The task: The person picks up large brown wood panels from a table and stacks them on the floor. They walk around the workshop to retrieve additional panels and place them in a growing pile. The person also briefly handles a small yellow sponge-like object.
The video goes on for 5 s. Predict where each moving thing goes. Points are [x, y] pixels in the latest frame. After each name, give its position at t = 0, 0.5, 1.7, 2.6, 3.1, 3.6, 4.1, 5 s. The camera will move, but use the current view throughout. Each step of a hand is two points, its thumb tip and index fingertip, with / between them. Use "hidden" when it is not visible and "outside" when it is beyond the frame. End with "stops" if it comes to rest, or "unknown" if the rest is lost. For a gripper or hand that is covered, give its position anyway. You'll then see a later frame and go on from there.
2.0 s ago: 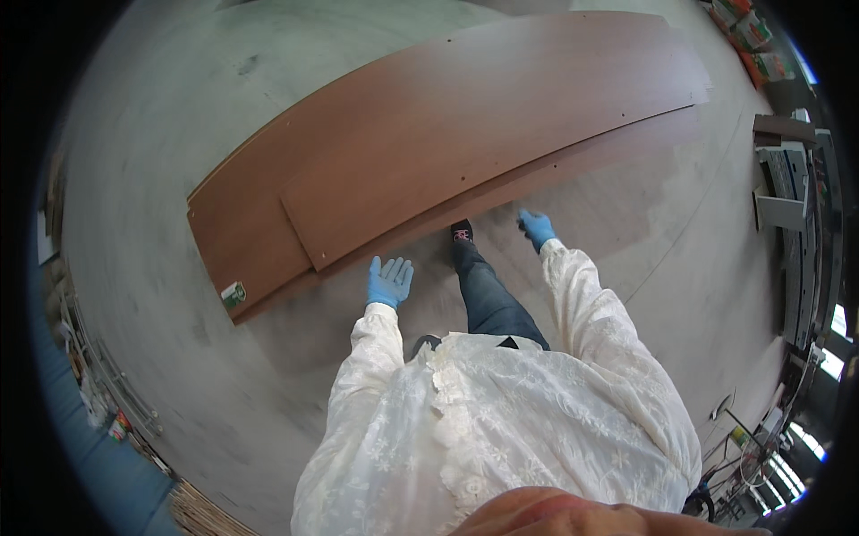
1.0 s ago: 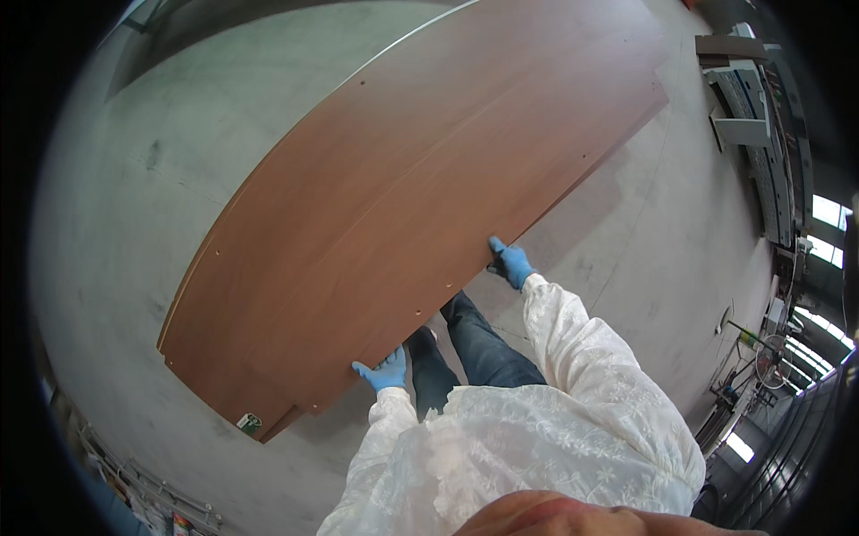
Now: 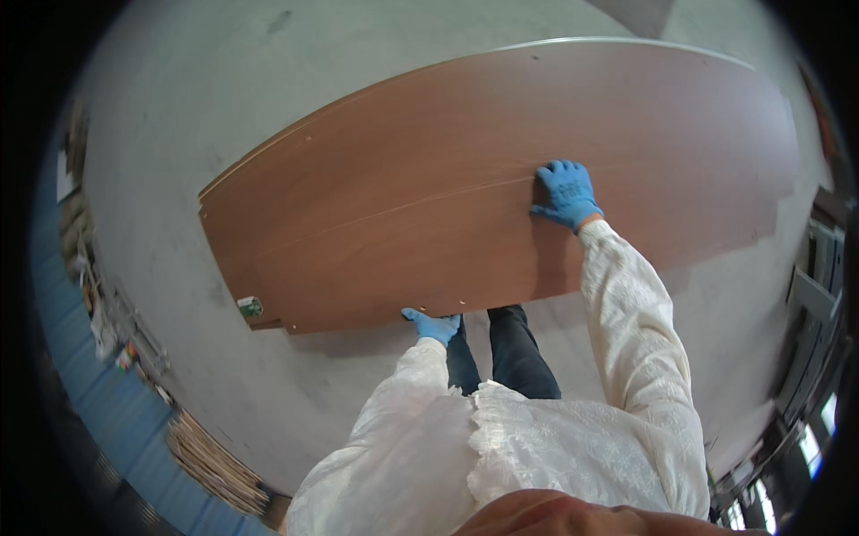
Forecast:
long brown wood panel: [503, 245] [483, 260] [448, 322] [413, 348] [417, 340] [419, 331] [419, 335] [448, 370]
left hand: [402, 309]/[433, 297] [441, 306]/[431, 289] [380, 347]/[397, 323] [334, 346]/[364, 333] [340, 336]/[371, 327] unknown
right hand: [537, 206]/[543, 175] [522, 228]/[531, 194] [524, 260]/[560, 250] [532, 343]/[564, 331] [533, 344]/[563, 334] [525, 346]/[557, 334] [526, 350]/[555, 341] [520, 380]/[542, 376]

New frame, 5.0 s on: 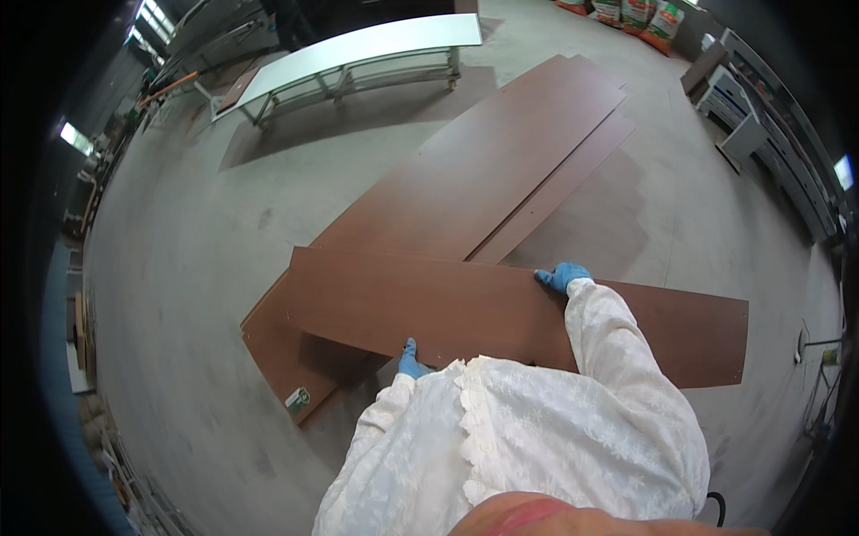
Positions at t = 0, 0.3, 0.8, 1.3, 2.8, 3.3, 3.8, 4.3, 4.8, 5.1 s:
long brown wood panel: [490, 312] [502, 315] [559, 308] [620, 313] [784, 278] [797, 248] [806, 240] [810, 233] [817, 230] [820, 230]
left hand: [410, 338]/[434, 344] [423, 329]/[438, 332] [479, 308]/[485, 322] [564, 277]/[563, 283] [773, 243]/[769, 249] [787, 222]/[784, 226] [800, 216]/[795, 218] [804, 213]/[800, 215] [814, 213]/[811, 214] [816, 215]/[813, 216]

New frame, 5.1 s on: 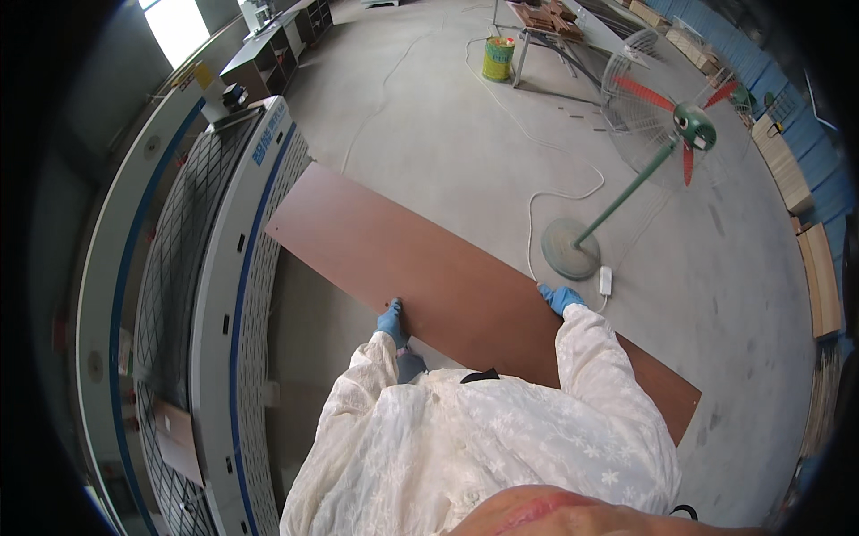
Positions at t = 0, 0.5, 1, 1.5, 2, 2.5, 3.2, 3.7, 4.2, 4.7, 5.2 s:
long brown wood panel: [470, 306] [414, 198] [407, 113] [406, 71] [416, 39] [425, 15] outside outside outside outside outside
left hand: [397, 298]/[399, 304] [359, 190]/[361, 202] [366, 103]/[369, 108] [376, 70]/[376, 76] [389, 40]/[390, 41] [404, 14]/[406, 17] outside outside outside outside outside
right hand: [541, 284]/[558, 298] [472, 182]/[492, 202] [455, 105]/[468, 123] [440, 59]/[451, 71] [443, 33]/[451, 42] [450, 9]/[457, 16] outside outside outside outside outside

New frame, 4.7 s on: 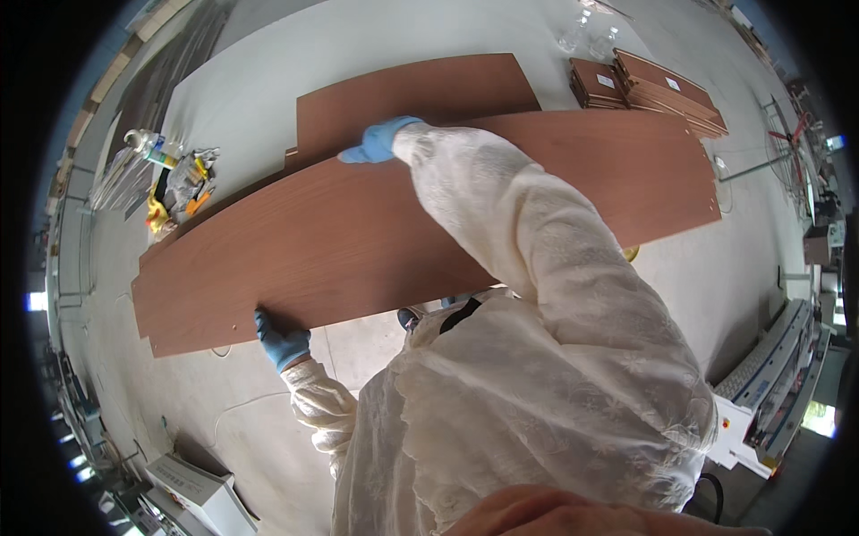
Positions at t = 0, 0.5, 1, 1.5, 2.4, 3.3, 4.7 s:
long brown wood panel: [383, 228] [361, 212] [371, 213] [412, 188] [437, 182] [496, 171] [558, 155]
left hand: [256, 312]/[261, 299] [256, 282]/[264, 271] [259, 270]/[268, 260] [264, 269]/[270, 257] [281, 274]/[283, 272] [300, 250]/[298, 248] [514, 150]/[500, 118]
right hand: [347, 157]/[375, 144] [331, 146]/[362, 138] [345, 138]/[355, 129] [470, 153]/[482, 131] [591, 163]/[605, 143] [666, 195]/[661, 191] [672, 195]/[666, 190]

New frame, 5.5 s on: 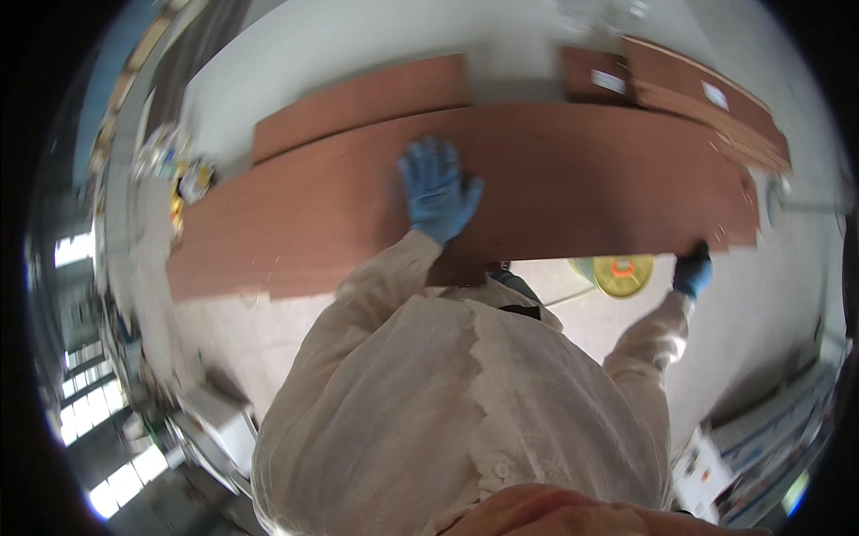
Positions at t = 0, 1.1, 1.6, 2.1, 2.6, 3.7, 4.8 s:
long brown wood panel: [476, 184] [493, 169] [493, 169] [493, 169] hidden hidden hidden
left hand: [476, 182]/[448, 144] [577, 334]/[598, 311] [670, 371]/[673, 359] [664, 282]/[655, 277] [782, 292]/[779, 292] [831, 277]/[829, 277] [845, 212]/[843, 211]
right hand: [704, 245]/[698, 234] [566, 390]/[553, 390] [583, 429]/[581, 424] [673, 406]/[666, 406] [719, 384]/[713, 385] [798, 333]/[795, 335] [835, 275]/[834, 278]

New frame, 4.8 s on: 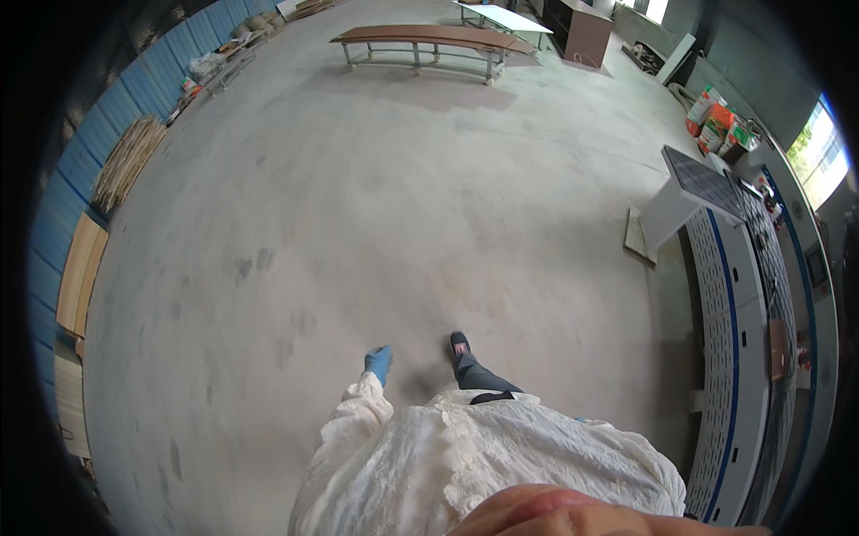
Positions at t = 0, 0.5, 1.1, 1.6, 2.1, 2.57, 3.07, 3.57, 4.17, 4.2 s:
left hand: [390, 348]/[390, 350] [349, 283]/[352, 289] [299, 169]/[300, 171] [278, 164]/[278, 168] [259, 120]/[260, 123] [260, 108]/[261, 110] [256, 97]/[256, 99] [275, 67]/[276, 69] [282, 56]/[282, 57] [284, 53]/[284, 55]
right hand: [554, 418]/[558, 428] [452, 187]/[458, 194] [423, 193]/[429, 197] [332, 99]/[337, 102] [332, 107]/[336, 109] [308, 80]/[313, 81] [305, 75]/[306, 76] [311, 67]/[313, 69] [313, 46]/[313, 47] [313, 46]/[313, 48]

